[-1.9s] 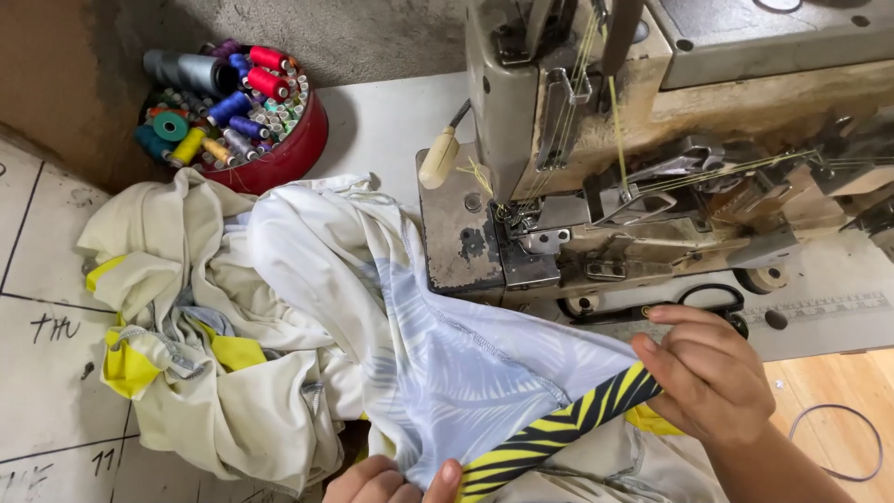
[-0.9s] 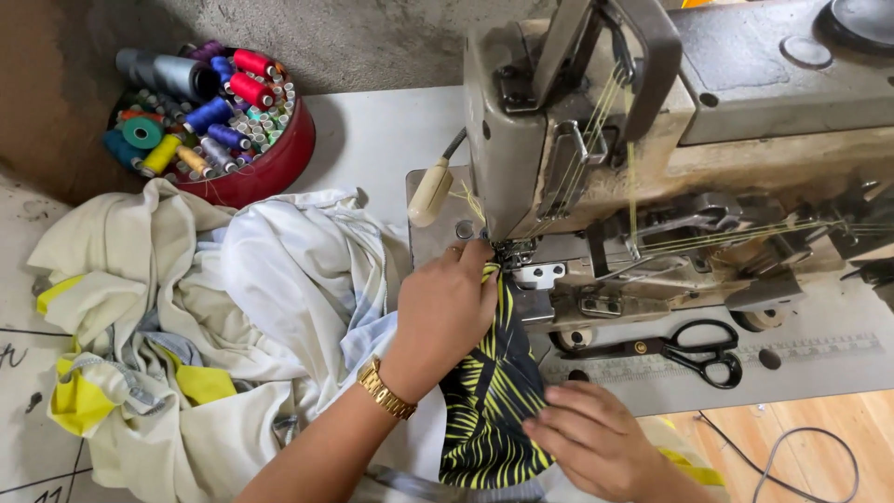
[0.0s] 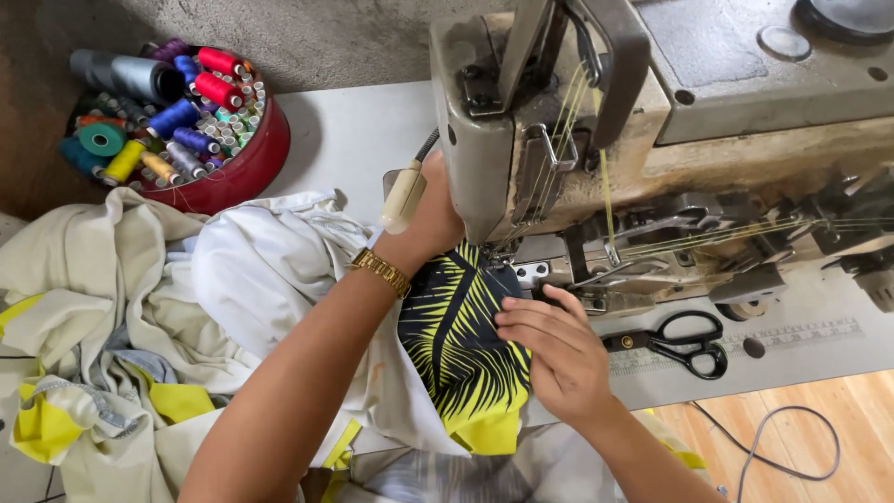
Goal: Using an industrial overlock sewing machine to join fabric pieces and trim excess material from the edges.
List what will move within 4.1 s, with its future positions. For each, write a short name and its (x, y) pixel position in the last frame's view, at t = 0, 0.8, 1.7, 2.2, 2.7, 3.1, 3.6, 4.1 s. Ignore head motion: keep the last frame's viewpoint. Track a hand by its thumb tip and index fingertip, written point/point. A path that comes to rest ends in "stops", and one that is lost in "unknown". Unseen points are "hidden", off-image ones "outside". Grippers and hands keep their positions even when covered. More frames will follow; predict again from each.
yellow and black leaf-print shirt with white inside: (433, 342) (430, 336) (432, 339) (462, 371) (398, 329) (344, 364) (370, 385) (443, 378)
left hand: (491, 178)/(478, 178) (478, 189)/(480, 157) (472, 187)/(468, 146) (458, 272)/(440, 243) (361, 435)/(359, 397) outside/(238, 488) outside (475, 279)/(471, 240)
right hand: (538, 332)/(500, 338) (527, 327)/(491, 334) (530, 319)/(494, 327) (522, 330)/(489, 330) (535, 313)/(484, 315) (495, 353)/(478, 346) (513, 437)/(483, 445) outside/(516, 474)

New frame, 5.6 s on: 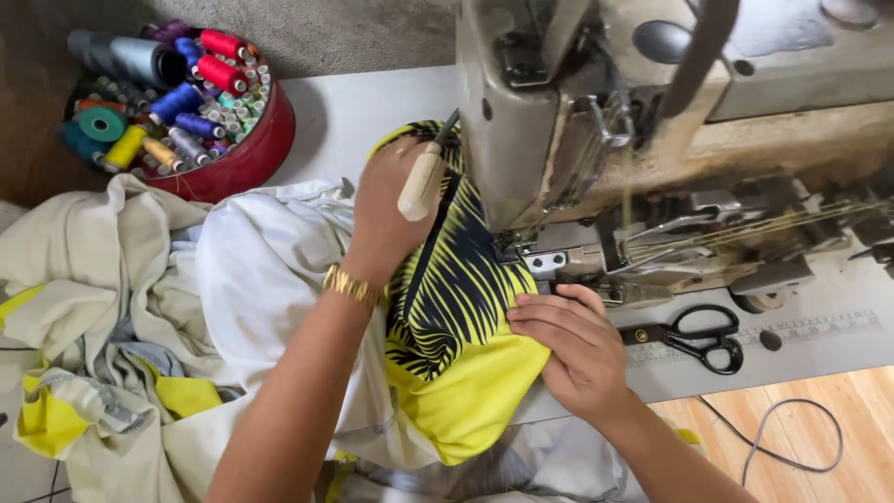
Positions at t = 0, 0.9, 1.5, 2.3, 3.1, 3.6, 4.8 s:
yellow and black leaf-print shirt with white inside: (426, 314) (382, 379) (356, 356) (443, 407) (446, 329) (446, 294) (378, 348)
left hand: (437, 177)/(441, 164) outside (64, 438)/(49, 422) outside (469, 215)/(470, 190) (454, 170)/(453, 179) (261, 473)/(265, 450)
right hand: (550, 327)/(510, 329) (517, 367)/(508, 365) (517, 366)/(522, 364) outside (550, 426)/(516, 420) (552, 353)/(516, 352) (513, 333)/(504, 323)

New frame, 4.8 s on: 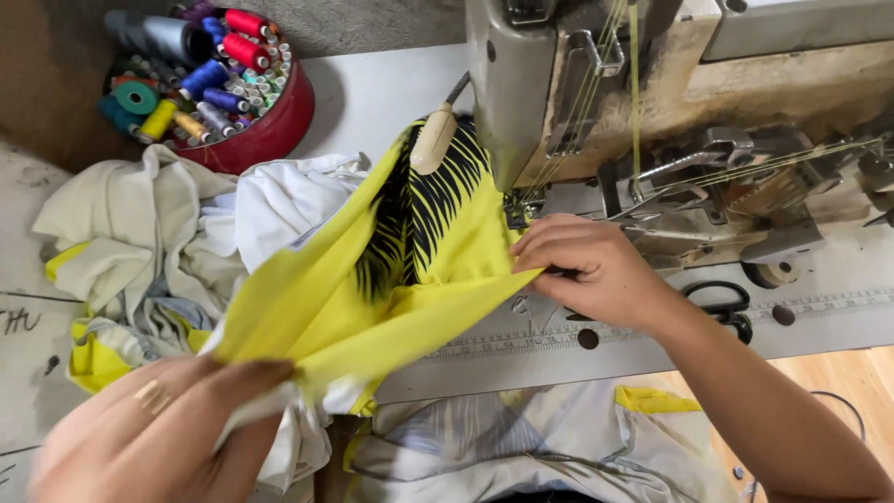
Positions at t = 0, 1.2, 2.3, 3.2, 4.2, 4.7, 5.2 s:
yellow and black leaf-print shirt with white inside: (391, 286) (461, 282) (473, 295) (475, 298) (476, 300) (471, 306) (461, 294)
left hand: (285, 385)/(289, 365) (466, 397)/(488, 359) (480, 190)/(482, 175) (482, 194)/(475, 193) (483, 195)/(473, 188) (474, 196)/(473, 190) (475, 172)/(452, 103)
right hand: (519, 282)/(510, 273) (564, 455)/(529, 431) (540, 404)/(517, 395) (536, 402)/(516, 396) (535, 404)/(516, 398) (551, 449)/(531, 441) (558, 403)/(525, 398)

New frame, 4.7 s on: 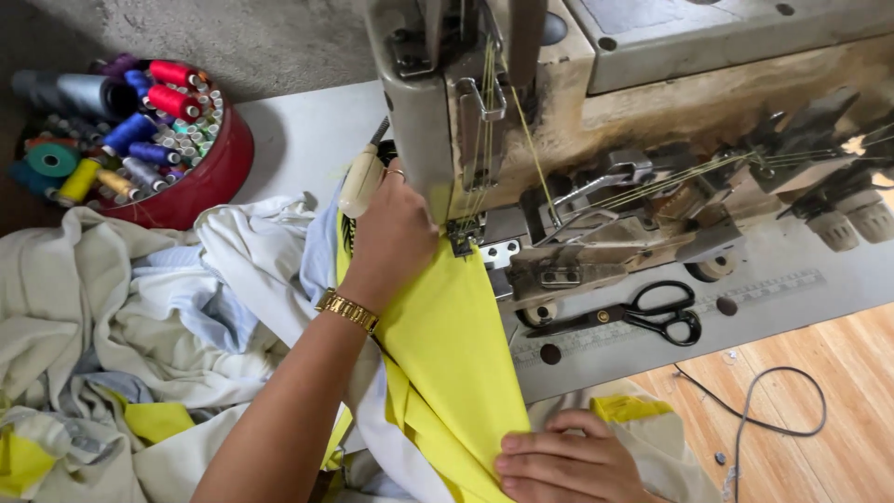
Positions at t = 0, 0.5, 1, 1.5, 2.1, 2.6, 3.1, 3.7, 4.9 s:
yellow and black leaf-print shirt with white inside: (426, 342) (416, 330) (409, 318) (406, 301) (405, 280) (405, 272) (400, 277) (344, 307) (412, 341)
left hand: (421, 227)/(419, 222) (421, 203)/(390, 137) (400, 160)/(417, 141) (390, 138)/(399, 129) (387, 90)/(383, 95) (377, 76)/(373, 85) (455, 405)/(449, 354) (214, 397)/(230, 382) (426, 267)/(432, 253)
right hand: (518, 484)/(498, 479) (522, 434)/(490, 432) (508, 391)/(478, 396) (510, 347)/(470, 355) (501, 294)/(459, 300) (491, 282)/(454, 289) (484, 289)/(452, 291) (471, 308)/(457, 304) (509, 390)/(481, 390)

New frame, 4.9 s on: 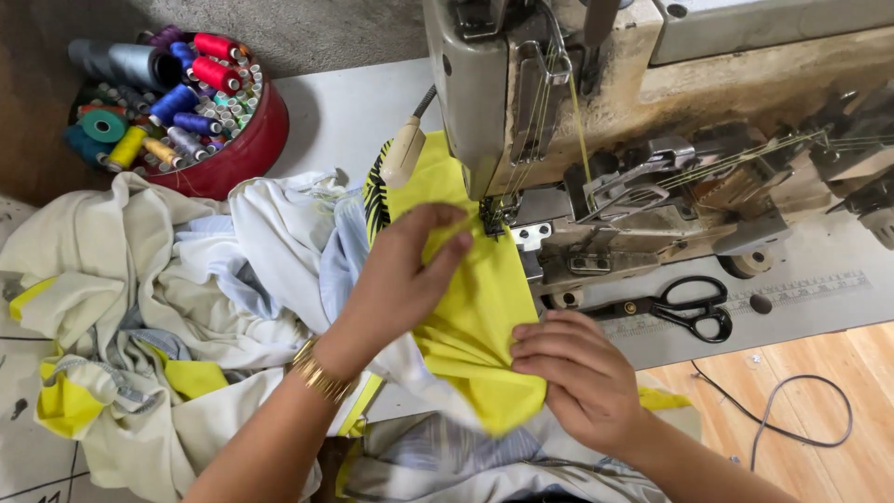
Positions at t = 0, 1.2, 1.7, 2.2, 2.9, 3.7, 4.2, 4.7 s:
yellow and black leaf-print shirt with white inside: (447, 314) (443, 270) (440, 258) (426, 258) (341, 337) (456, 307) (444, 309) (447, 319)
left hand: (465, 242)/(470, 230) (441, 167)/(449, 149) (431, 118)/(435, 126) (413, 357)/(426, 343) outside/(290, 493) (462, 206)/(460, 200) (453, 176)/(456, 162) (466, 196)/(463, 150)
right hand: (542, 368)/(513, 366) (534, 306)/(503, 313) (524, 263)/(496, 269) (517, 268)/(494, 270) (480, 347)/(458, 351) (555, 439)/(526, 420) (530, 363)/(500, 364) (526, 364)/(502, 365)

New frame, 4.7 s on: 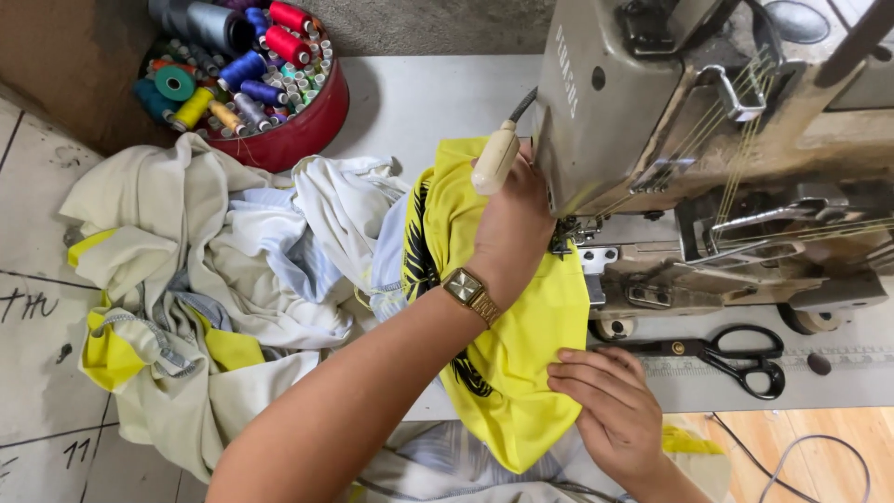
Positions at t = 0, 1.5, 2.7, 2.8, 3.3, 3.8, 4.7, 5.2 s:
yellow and black leaf-print shirt with white inside: (496, 328) (507, 320) (504, 290) (499, 283) (493, 266) (436, 301) (500, 337) (508, 328)
left hand: (530, 203)/(535, 155) (514, 212)/(506, 187) (517, 171)/(524, 122) (504, 161)/(512, 124) (535, 410)/(527, 363) (314, 431)/(287, 435) outside (529, 216)/(525, 209)
right hand: (577, 389)/(550, 386) (572, 363)/(549, 350) (595, 364)/(559, 351) (599, 350)/(558, 337) (591, 320)/(553, 310) (556, 329)/(546, 319) (584, 468)/(552, 447) (598, 481)/(567, 465)

